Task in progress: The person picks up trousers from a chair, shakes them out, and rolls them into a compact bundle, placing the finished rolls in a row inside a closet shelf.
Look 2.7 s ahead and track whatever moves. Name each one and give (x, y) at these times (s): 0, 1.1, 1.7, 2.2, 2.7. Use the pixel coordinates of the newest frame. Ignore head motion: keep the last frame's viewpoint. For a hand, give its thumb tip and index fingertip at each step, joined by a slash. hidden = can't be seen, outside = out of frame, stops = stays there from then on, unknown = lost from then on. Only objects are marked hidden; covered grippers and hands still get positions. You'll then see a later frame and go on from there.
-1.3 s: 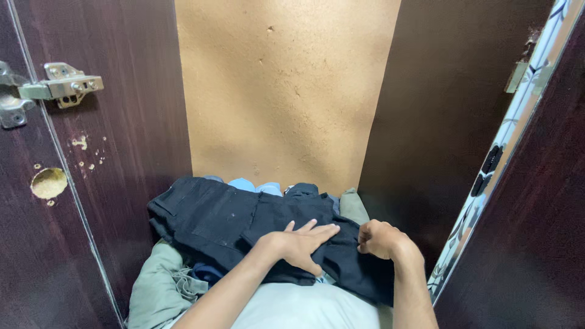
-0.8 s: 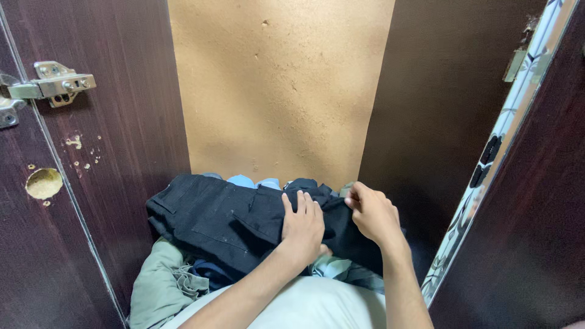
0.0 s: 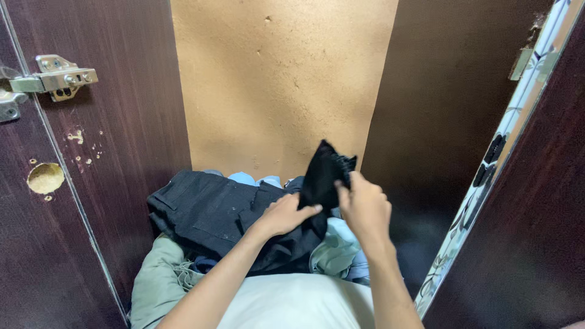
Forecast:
black cargo trousers: (256, 219) (273, 225) (276, 224) (274, 236) (270, 214)
left hand: (319, 209)/(306, 199) (354, 264)/(330, 234) (332, 276)/(331, 270) (327, 235)/(336, 233) (335, 227)/(340, 229)
right hand: (331, 187)/(349, 189) (371, 203)/(391, 213) (375, 210)/(386, 228) (371, 191)/(384, 208) (371, 208)/(388, 207)

